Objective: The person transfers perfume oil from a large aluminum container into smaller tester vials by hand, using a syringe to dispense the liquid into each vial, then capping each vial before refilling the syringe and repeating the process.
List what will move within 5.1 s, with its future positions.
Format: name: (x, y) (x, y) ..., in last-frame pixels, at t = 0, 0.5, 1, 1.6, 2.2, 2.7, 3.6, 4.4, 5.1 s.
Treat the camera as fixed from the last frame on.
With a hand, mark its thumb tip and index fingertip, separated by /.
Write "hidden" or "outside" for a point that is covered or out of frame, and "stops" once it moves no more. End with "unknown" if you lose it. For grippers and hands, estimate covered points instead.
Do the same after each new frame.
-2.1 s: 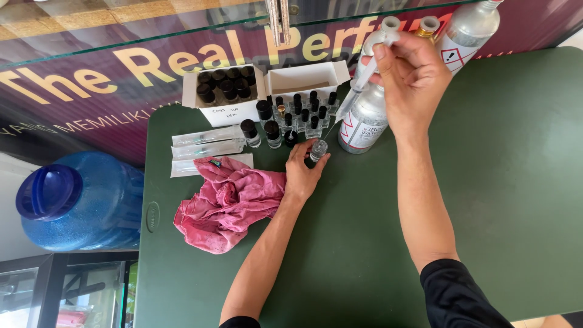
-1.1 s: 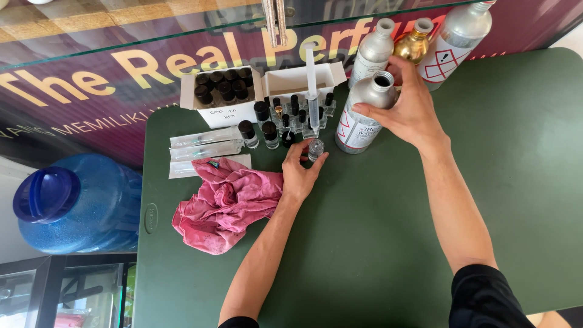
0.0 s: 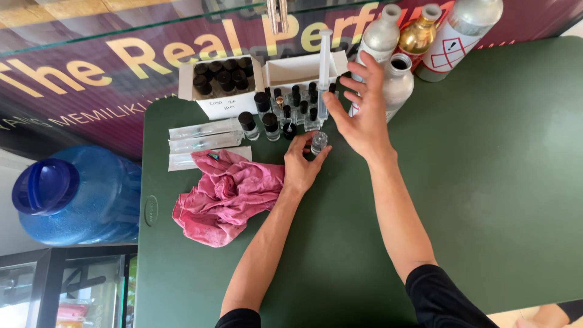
clear plastic syringe: (323, 80) (348, 84) (359, 100) (366, 109) (389, 105) (388, 107) (389, 105) (398, 106) (367, 108)
right hand: (327, 98)/(366, 55) (327, 103)/(350, 68) (370, 85)/(363, 64) (401, 81)/(345, 90) (449, 76)/(388, 83) (451, 79)/(390, 86) (444, 76)/(394, 72) (446, 80)/(401, 72) (404, 85)/(349, 98)

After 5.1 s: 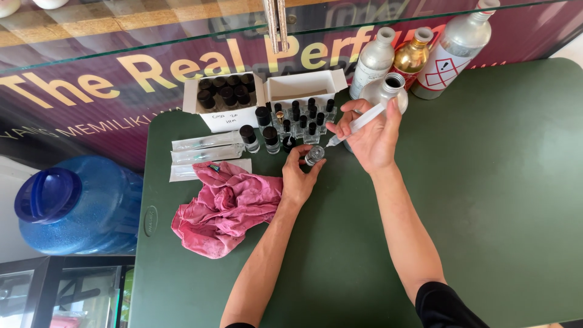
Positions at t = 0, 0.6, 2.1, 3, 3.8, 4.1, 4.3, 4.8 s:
clear plastic syringe: (359, 122) (364, 119) (356, 106) (358, 108) (355, 106) (356, 105) (355, 106) (381, 103)
right hand: (395, 100)/(344, 113) (410, 98)/(362, 102) (347, 113)/(392, 68) (350, 114)/(395, 69) (344, 113)/(389, 69) (345, 114)/(393, 67) (345, 112)/(389, 71) (370, 104)/(427, 73)

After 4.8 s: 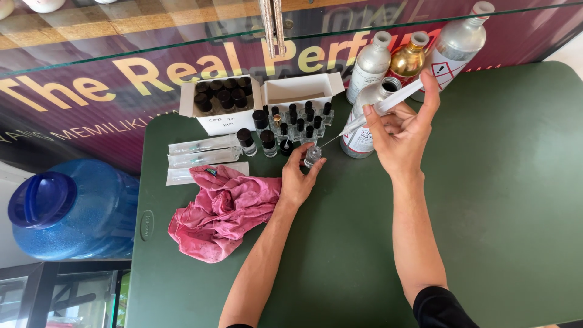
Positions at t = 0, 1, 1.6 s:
clear plastic syringe: (381, 108) (364, 110) (381, 106)
right hand: (369, 108)/(426, 78) (352, 112)/(397, 75) (369, 107)/(426, 76)

